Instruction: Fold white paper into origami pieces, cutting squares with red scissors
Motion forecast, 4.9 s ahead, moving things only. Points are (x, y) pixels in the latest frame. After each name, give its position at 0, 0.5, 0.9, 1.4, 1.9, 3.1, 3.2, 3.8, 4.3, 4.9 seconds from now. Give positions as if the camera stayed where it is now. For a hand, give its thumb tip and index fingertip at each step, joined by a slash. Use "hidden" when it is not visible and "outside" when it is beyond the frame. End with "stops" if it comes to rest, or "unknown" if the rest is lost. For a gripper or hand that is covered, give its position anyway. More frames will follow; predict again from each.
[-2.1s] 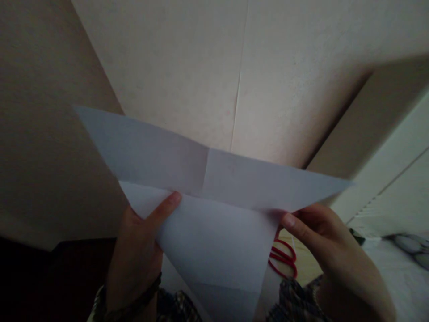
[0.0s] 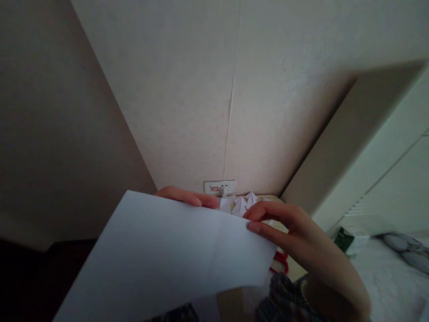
creased white paper sheet: (174, 250) (206, 224) (220, 231) (225, 226) (223, 223) (216, 216) (217, 222) (219, 222) (216, 226) (212, 219)
left hand: (177, 188)/(195, 205) (173, 200)/(180, 182) (213, 213)/(215, 218) (217, 213)/(218, 220) (209, 213)/(212, 218) (193, 206)/(188, 184) (203, 210)/(200, 190) (207, 210)/(205, 189) (194, 212)/(189, 199) (196, 207)/(195, 204)
right hand: (244, 222)/(248, 233) (245, 208)/(245, 217) (236, 216)/(235, 223) (230, 213)/(226, 217) (239, 209)/(236, 211) (246, 202)/(242, 198) (236, 205)/(233, 199) (228, 213)/(228, 218) (240, 211)/(236, 218) (222, 209)/(220, 212)

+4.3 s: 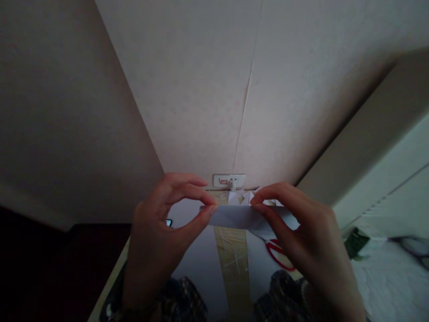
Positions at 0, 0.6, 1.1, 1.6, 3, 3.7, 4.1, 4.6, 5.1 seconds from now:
creased white paper sheet: (233, 217) (228, 210) (222, 210) (214, 203) (214, 159) (211, 167) (212, 169) (216, 161) (261, 161)
right hand: (256, 204)/(253, 211) (237, 201)/(236, 204) (251, 197)/(249, 202) (242, 197)/(240, 195) (276, 178)/(279, 195) (240, 211)/(261, 155) (228, 216)/(252, 157) (260, 202)/(258, 163) (315, 186)/(304, 188)

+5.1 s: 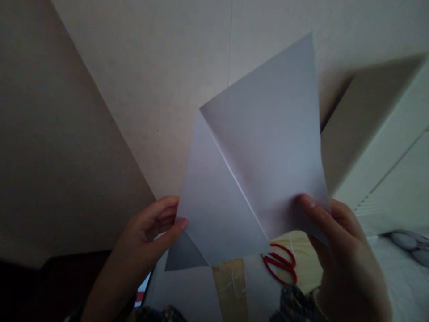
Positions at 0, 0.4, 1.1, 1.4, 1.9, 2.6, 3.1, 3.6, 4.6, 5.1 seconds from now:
creased white paper sheet: (245, 174) (219, 204) (210, 218) (204, 199) (186, 198) (195, 204) (162, 191) outside outside outside
left hand: (194, 222)/(192, 205) (201, 235)/(199, 229) (196, 245)/(194, 230) (185, 211)/(179, 204) (167, 199)/(157, 194) (152, 192)/(146, 190) (123, 206)/(119, 199) outside outside outside
right hand: (299, 197)/(290, 199) (274, 209)/(267, 220) (254, 207)/(241, 206) (267, 196)/(252, 183) (240, 209)/(246, 223) (251, 197)/(245, 204) (229, 184)/(231, 194) outside/(230, 313) (237, 315)/outside outside

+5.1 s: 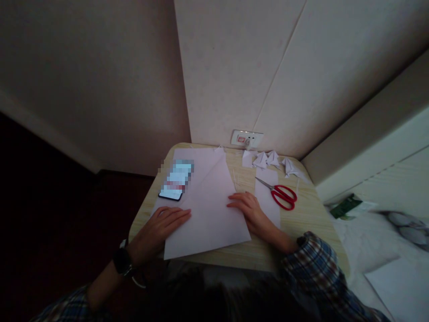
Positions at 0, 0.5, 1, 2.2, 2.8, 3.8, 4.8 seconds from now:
creased white paper sheet: (208, 215) (206, 208) (206, 196) (207, 191) (208, 192) (204, 194) (214, 187)
red-handled scissors: (280, 193) (280, 193) (280, 193) (280, 193) (272, 189) (248, 186) (203, 200)
left hand: (174, 225)/(192, 215) (176, 231)/(189, 220) (180, 210)/(181, 214) (191, 226)/(204, 214) (188, 231)/(195, 216) (171, 234)/(189, 223) (175, 231)/(189, 220)
right hand: (237, 215)/(227, 208) (233, 218)/(223, 213) (230, 205)/(231, 209) (215, 224)/(206, 216) (270, 199)/(263, 191) (244, 179)/(237, 180) (193, 184)/(189, 186)

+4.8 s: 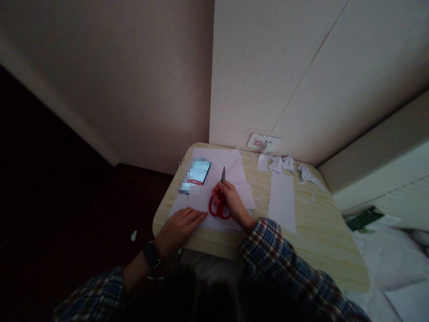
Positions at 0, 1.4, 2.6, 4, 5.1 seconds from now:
creased white paper sheet: (231, 186) (223, 190) (227, 188) (217, 185) (225, 185)
red-handled scissors: (221, 198) (267, 197) (199, 201) (218, 202) (301, 202)
left hand: (194, 224)/(207, 215) (196, 222)/(209, 213) (177, 224)/(191, 219) (181, 224)/(197, 213) (223, 215)/(232, 200)
right hand: (213, 181)/(209, 183) (262, 183)/(265, 190) (197, 187)/(200, 194) (215, 188)/(217, 194) (290, 200)/(288, 193)

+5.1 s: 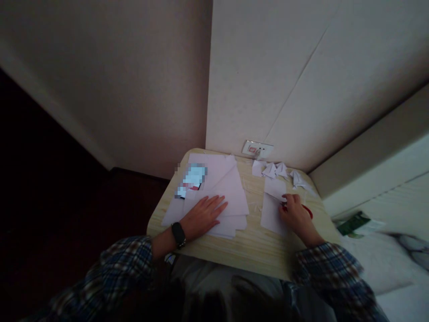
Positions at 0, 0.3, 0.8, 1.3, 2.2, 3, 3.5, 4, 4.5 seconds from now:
creased white paper sheet: (220, 190) (220, 188) (245, 167) (288, 148) (275, 150) (273, 151) (271, 144) (271, 139) (273, 140)
left hand: (218, 220)/(226, 205) (217, 209)/(225, 206) (230, 168)/(236, 166) (279, 140)/(279, 129) (263, 138)/(263, 140) (263, 134)/(258, 141) unknown
right hand: (283, 205)/(281, 198) (282, 205)/(279, 198) (257, 176)/(260, 157) (300, 130)/(305, 121) (289, 139)/(288, 144) (295, 137)/(295, 142) (312, 129)/(312, 141) (311, 130)/(310, 141) (318, 130)/(314, 144)

